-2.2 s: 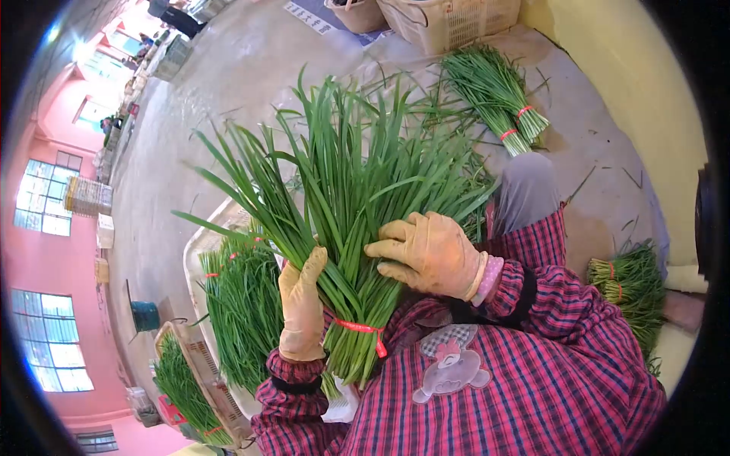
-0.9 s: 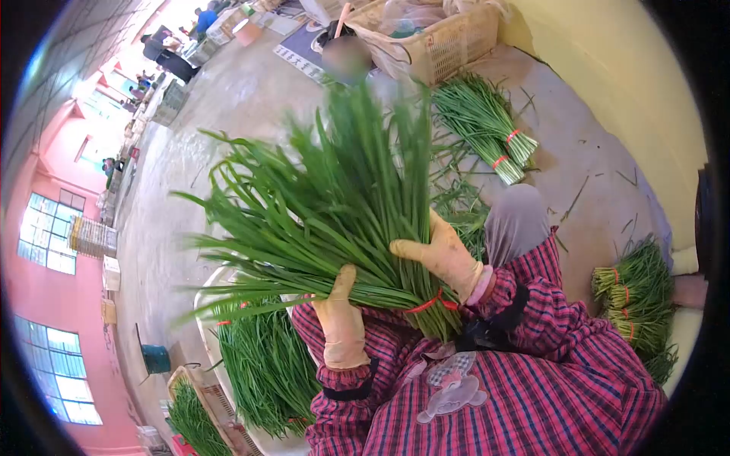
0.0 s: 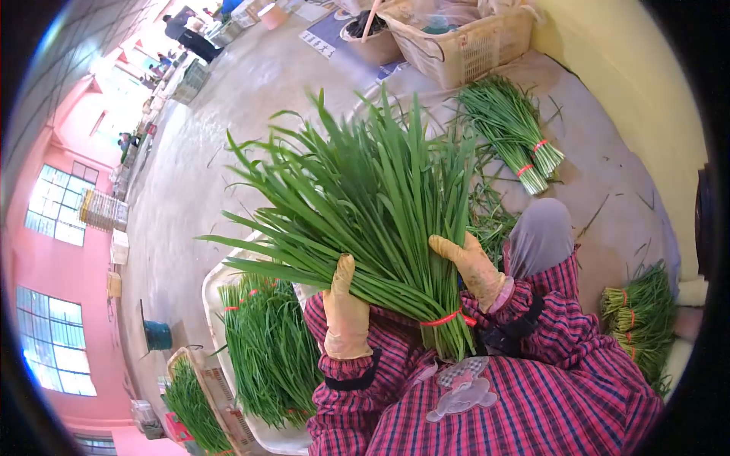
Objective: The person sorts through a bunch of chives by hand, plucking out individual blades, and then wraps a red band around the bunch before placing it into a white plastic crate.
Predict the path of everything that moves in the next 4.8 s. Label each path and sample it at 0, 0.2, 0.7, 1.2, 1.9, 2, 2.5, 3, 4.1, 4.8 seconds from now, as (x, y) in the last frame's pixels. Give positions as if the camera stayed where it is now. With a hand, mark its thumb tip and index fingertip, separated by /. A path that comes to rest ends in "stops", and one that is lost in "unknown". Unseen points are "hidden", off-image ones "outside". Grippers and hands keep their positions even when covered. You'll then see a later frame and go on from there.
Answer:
bunch of chives with red band: (382, 234) (381, 238) (378, 242) (386, 282) (382, 242) (376, 244) (369, 245) (353, 236) (414, 269) (344, 249)
left hand: (343, 260)/(344, 246) (347, 262)/(352, 250) (359, 269)/(348, 250) (360, 267)/(344, 246) (362, 283)/(352, 264) (360, 290)/(347, 272) (337, 271)/(332, 257) (303, 239)/(294, 225) (439, 300)/(424, 239) (342, 252)/(312, 231)
right hand: (432, 240)/(425, 228) (432, 235)/(427, 229) (438, 221)/(447, 189) (323, 248)/(317, 244) (419, 135)/(413, 124) (460, 187)/(453, 180) (421, 317)/(420, 260) (428, 309)/(423, 246) (462, 239)/(433, 249) (413, 280)/(403, 196)

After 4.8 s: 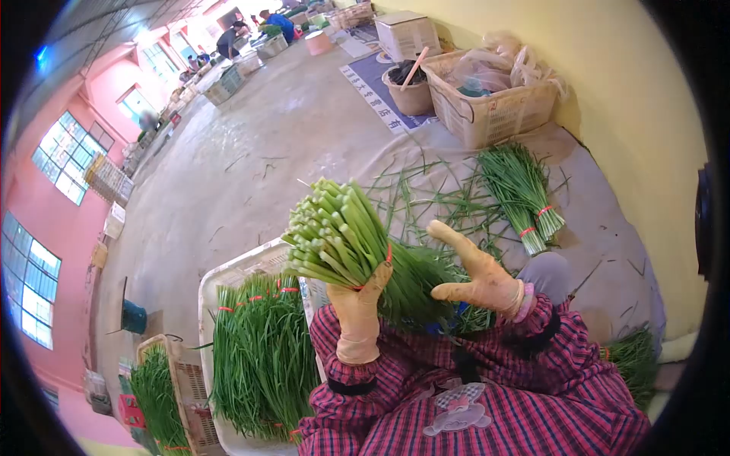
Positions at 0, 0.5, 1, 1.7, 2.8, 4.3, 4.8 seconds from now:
bunch of chives with red band: (382, 262) (343, 243) (331, 409) (365, 414) stops
left hand: (381, 264)/(356, 242) (360, 296)/(301, 205) (358, 390)/(346, 343) (391, 402)/(373, 355) (374, 389)/(361, 355) stops
right hand: (434, 299)/(437, 228) (366, 307)/(364, 199) (386, 415)/(370, 402) (388, 371)/(374, 354) (387, 374)/(379, 360) (387, 375)/(388, 365) (398, 355)/(398, 347)

